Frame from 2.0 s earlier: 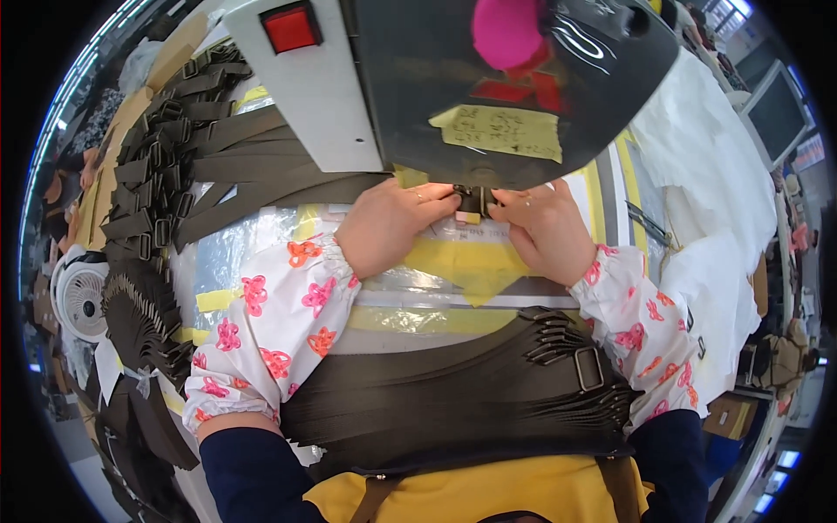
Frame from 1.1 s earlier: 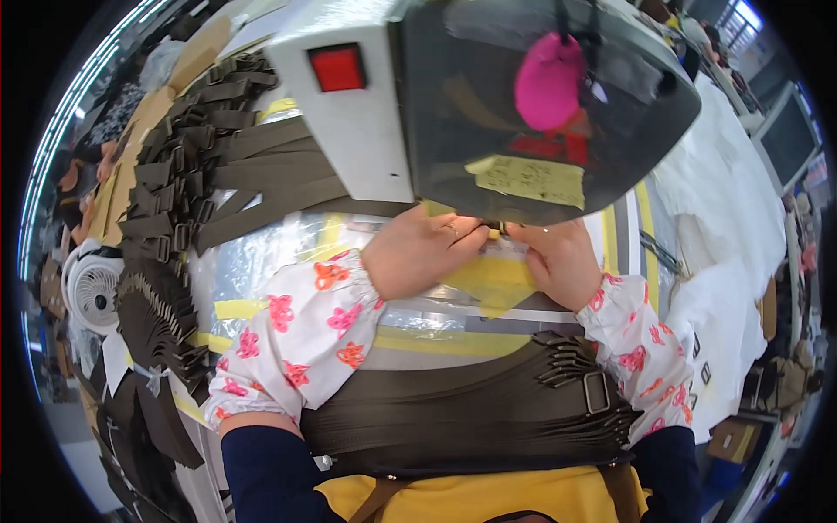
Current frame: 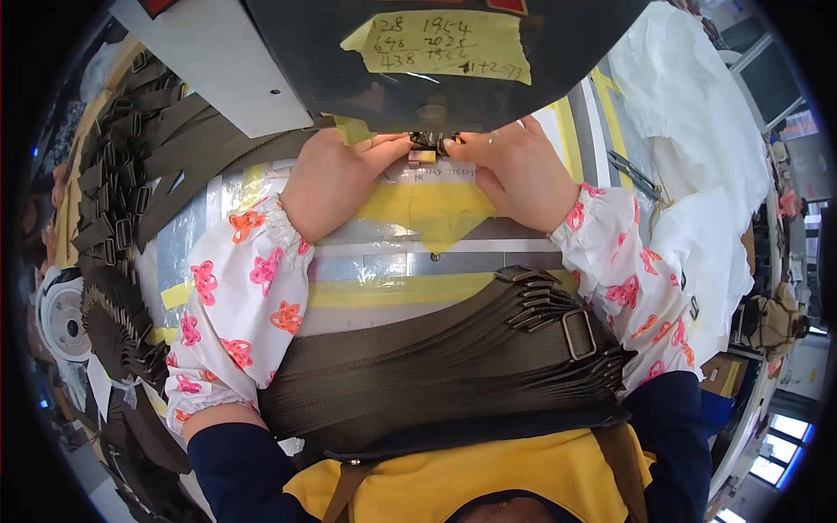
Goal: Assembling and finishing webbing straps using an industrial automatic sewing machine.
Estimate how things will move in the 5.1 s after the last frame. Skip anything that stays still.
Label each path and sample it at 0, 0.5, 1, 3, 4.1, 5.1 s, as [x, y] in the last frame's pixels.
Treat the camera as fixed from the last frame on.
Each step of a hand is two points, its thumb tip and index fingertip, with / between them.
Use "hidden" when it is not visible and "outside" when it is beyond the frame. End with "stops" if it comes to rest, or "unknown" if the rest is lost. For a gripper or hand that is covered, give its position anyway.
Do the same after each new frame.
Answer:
olive webbing strap with buckle: [320, 141] [318, 148] [296, 183] [231, 174] [233, 169] hidden
olive webbing strap with buckle: hidden hidden hidden hidden [334, 216] [328, 171]
stack of olive buckled straps: [445, 373] [445, 373] [445, 373] [389, 331] [397, 338] [397, 338]
left hand: [378, 162]/[399, 142] [363, 164]/[367, 151] [321, 175]/[330, 150] [285, 360]/[318, 270] [300, 179]/[313, 120] [245, 140]/[260, 111]
right hand: [481, 169]/[457, 154] [481, 167]/[459, 151] [486, 179]/[471, 159] [454, 265]/[466, 246] [468, 207]/[480, 195] [456, 203]/[461, 146]

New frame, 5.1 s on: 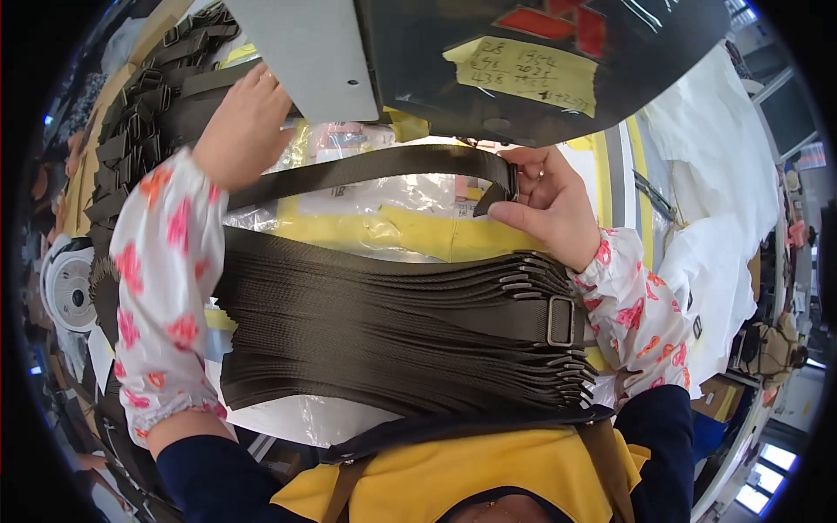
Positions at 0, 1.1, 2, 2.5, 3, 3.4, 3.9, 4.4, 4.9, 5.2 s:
left hand: [283, 124]/[301, 96] [465, 178]/[461, 177] [442, 208]/[461, 177] [446, 190]/[452, 169] [451, 204]/[476, 183] [445, 208]/[480, 184] [459, 208]/[474, 186] [449, 208]/[453, 189] [422, 193]/[450, 177] [433, 195]/[472, 181]
right hand: [491, 209]/[500, 155] [489, 177]/[498, 143] [498, 181]/[502, 145] [494, 184]/[502, 153] [493, 179]/[500, 150] [493, 176]/[498, 147] [500, 182]/[504, 152] [491, 195]/[486, 172] [492, 200]/[480, 181] [512, 201]/[499, 182]

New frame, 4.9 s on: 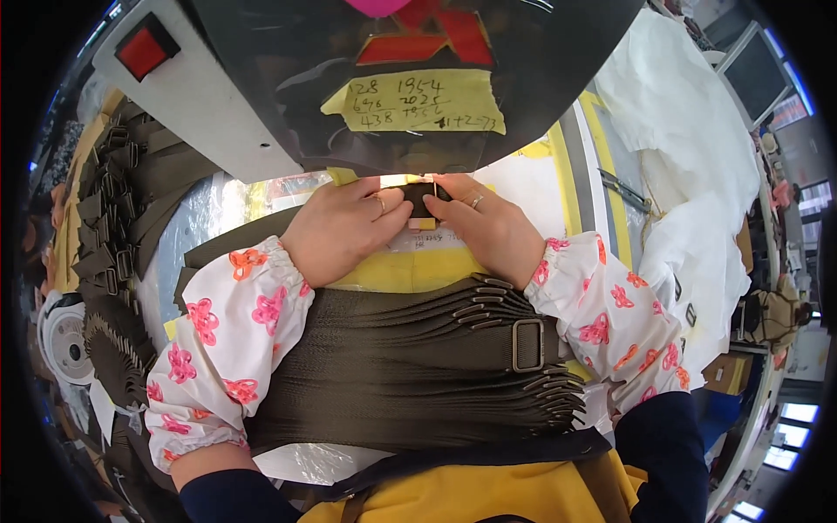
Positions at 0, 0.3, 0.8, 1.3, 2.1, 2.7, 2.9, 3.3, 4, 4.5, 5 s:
olive webbing strap with buckle: [311, 217] [313, 211] [312, 215] [298, 201] [298, 176] [306, 186] [312, 199] [304, 200] [305, 180] [300, 178] [308, 209]
left hand: [377, 228]/[402, 207] [388, 228]/[425, 208] [389, 227]/[417, 208] [379, 219]/[405, 201] [370, 192]/[404, 173] [376, 210]/[402, 184] [396, 235]/[427, 211] [391, 227]/[409, 204] [373, 193]/[396, 176] [358, 192]/[370, 169] [338, 207]/[360, 179]
right hand: [450, 223]/[435, 205] [470, 221]/[453, 204] [458, 218]/[451, 203] [462, 210]/[455, 203] [472, 189]/[448, 176] [462, 206]/[447, 187] [462, 226]/[452, 211] [463, 224]/[449, 209] [461, 188]/[440, 176] [454, 193]/[444, 175] [461, 206]/[452, 191]

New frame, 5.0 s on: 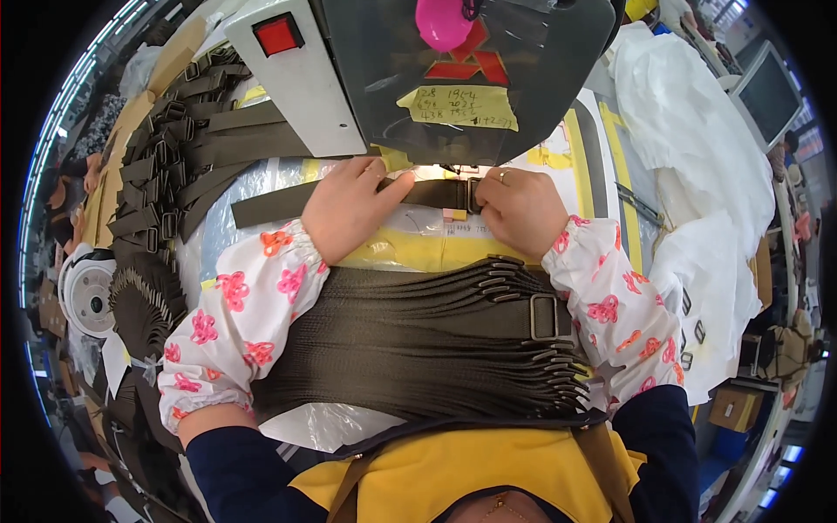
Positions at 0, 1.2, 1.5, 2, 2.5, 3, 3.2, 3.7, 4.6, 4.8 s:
olive webbing strap with buckle: [353, 196] [284, 149] stops
olive webbing strap with buckle: hidden [374, 275] [389, 192] [363, 183] [358, 173] [390, 173] [399, 181] [389, 171] [384, 177] [380, 178]
left hand: [379, 198]/[401, 175] [405, 287]/[409, 265] [269, 200]/[297, 170] [450, 209]/[455, 232] [450, 191]/[447, 179] [432, 214]/[462, 199] [428, 222]/[460, 199] [434, 214]/[469, 192] [439, 220]/[447, 208] [441, 222]/[449, 208]
right hand: [488, 208]/[481, 194] [480, 281]/[492, 253] [480, 228]/[496, 207] [455, 224]/[464, 173] [464, 208]/[474, 166] [469, 197]/[468, 162] [481, 192]/[481, 157] [485, 183]/[483, 156] [478, 203]/[469, 180] [476, 201]/[468, 176]

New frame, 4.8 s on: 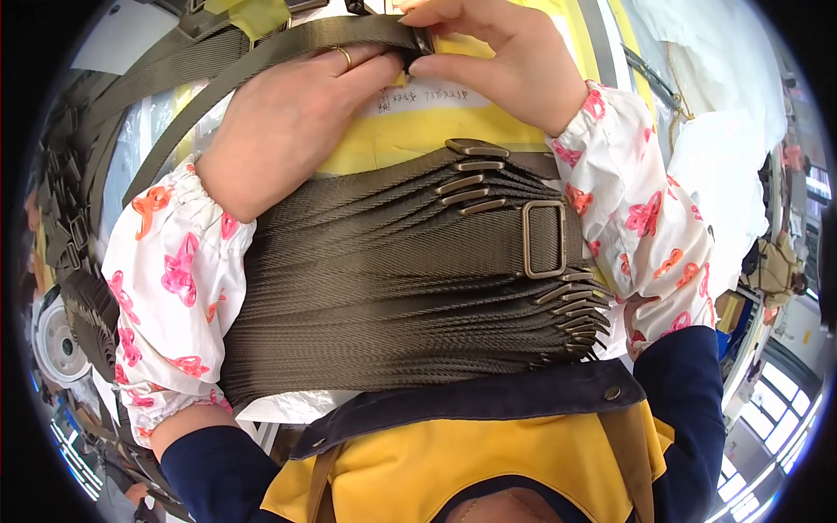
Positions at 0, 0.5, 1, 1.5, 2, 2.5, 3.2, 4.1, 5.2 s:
olive webbing strap with buckle: [262, 55] [239, 81] [228, 88] [228, 93] [228, 77] [227, 66] [220, 68] [210, 90] [220, 70]
left hand: [371, 94]/[380, 72] [356, 98]/[372, 62] [350, 92]/[386, 63] [340, 106]/[370, 72] [329, 87]/[358, 64] [332, 76]/[361, 47] [355, 79]/[372, 52] [351, 92]/[370, 70] [307, 74]/[328, 47]
right hand: [421, 53]/[404, 19] [415, 78]/[405, 58] [451, 81]/[434, 59] [447, 86]/[436, 68] [452, 80]/[430, 62] [460, 57]/[440, 47] [468, 68]/[443, 48] [462, 70]/[432, 55] [447, 63]/[428, 48]

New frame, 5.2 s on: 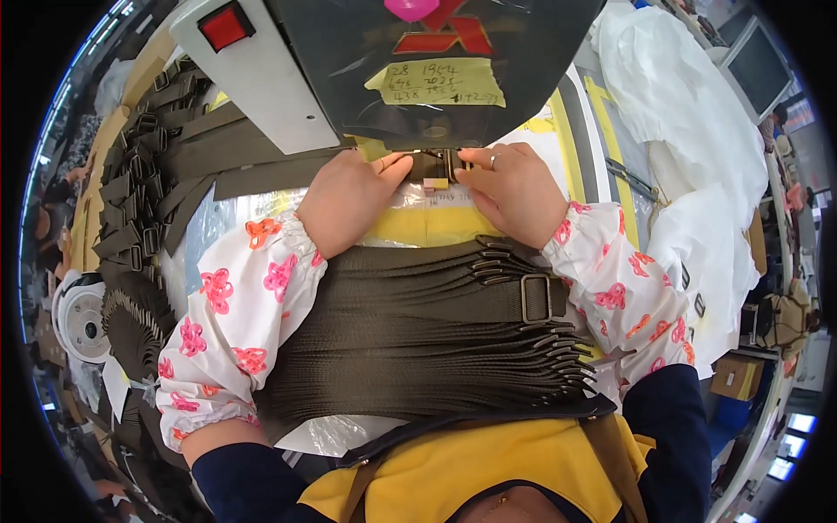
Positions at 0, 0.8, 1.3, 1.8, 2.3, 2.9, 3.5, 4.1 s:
olive webbing strap with buckle: [332, 169] [260, 167] [270, 171] [256, 181] [249, 186] stops
olive webbing strap with buckle: hidden [372, 273] [399, 251] [358, 211] [350, 217] [348, 183] [343, 185] [352, 175]
left hand: [382, 184]/[398, 165] [262, 158]/[278, 133] [425, 268]/[424, 241] [324, 199]/[332, 157] [330, 155]/[334, 138] [431, 185]/[433, 192] [426, 198]/[430, 180] [426, 212]/[447, 185]
right hand: [479, 187]/[467, 175] [486, 260]/[488, 237] [507, 227]/[502, 213] [452, 214]/[433, 172] [459, 235]/[464, 187] [451, 214]/[467, 164] [459, 186]/[459, 148] [466, 185]/[464, 153]

